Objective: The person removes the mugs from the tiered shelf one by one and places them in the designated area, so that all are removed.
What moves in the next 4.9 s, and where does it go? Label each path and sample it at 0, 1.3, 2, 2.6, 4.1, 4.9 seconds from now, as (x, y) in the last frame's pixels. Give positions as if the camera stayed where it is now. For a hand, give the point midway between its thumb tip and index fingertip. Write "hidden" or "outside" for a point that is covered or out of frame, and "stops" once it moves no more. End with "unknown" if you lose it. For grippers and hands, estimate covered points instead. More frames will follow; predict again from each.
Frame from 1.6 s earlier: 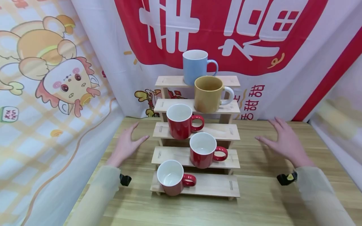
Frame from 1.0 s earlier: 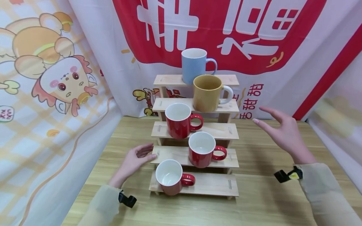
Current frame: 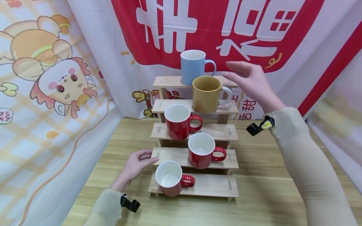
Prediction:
light blue mug: (193, 66) (194, 66) (232, 54) (270, 70) (250, 122) (250, 125)
right hand: (223, 68) (204, 64) (245, 52) (283, 70) (254, 125) (253, 130)

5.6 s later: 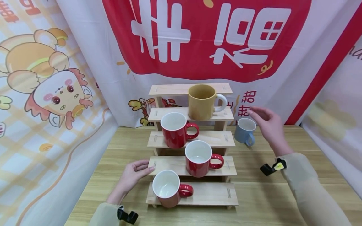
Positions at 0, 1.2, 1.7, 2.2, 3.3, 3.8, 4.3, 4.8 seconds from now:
mustard yellow mug with white handle: (201, 102) (202, 102) (202, 102) (202, 102) (219, 101) (235, 101) (253, 101) (268, 104)
right hand: (247, 109) (214, 96) (214, 97) (214, 98) (232, 99) (250, 100) (268, 102) (280, 106)

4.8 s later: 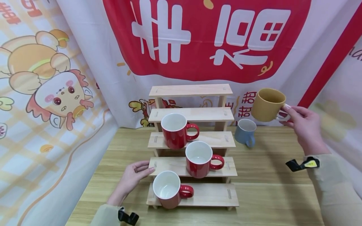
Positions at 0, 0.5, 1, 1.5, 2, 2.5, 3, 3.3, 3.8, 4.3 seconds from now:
mustard yellow mug with white handle: (268, 104) (276, 112) (274, 123) (268, 129) (268, 130) (269, 132) stops
right hand: (280, 107) (284, 114) (279, 125) (272, 129) (272, 132) (272, 137) (275, 126) (273, 114) (244, 108) (218, 116)

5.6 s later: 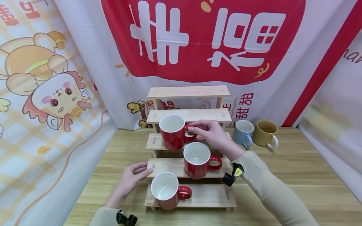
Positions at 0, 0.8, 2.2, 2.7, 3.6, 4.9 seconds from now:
red mug with white inside: (173, 132) (172, 132) (202, 113) (236, 108) (290, 104) (288, 129)
right hand: (186, 127) (186, 128) (217, 113) (251, 110) (307, 108) (295, 130)

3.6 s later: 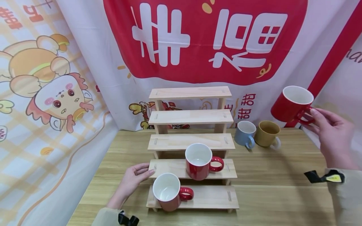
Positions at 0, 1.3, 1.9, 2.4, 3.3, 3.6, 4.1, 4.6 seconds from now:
red mug with white inside: (292, 104) (289, 128) (288, 133) stops
right hand: (309, 109) (298, 131) (295, 137) (294, 138) (298, 134) (296, 125) (270, 117) (239, 131)

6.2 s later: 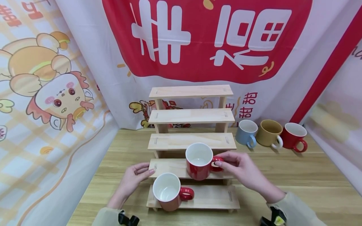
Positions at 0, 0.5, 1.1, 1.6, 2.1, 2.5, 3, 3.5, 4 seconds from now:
red mug with white inside: (199, 161) (199, 161) (214, 153) (246, 132) (261, 127) (250, 140) (245, 151) (244, 153) (243, 154)
right hand: (212, 161) (213, 161) (231, 153) (263, 138) (276, 133) (263, 144) (254, 153) (251, 156) (248, 161)

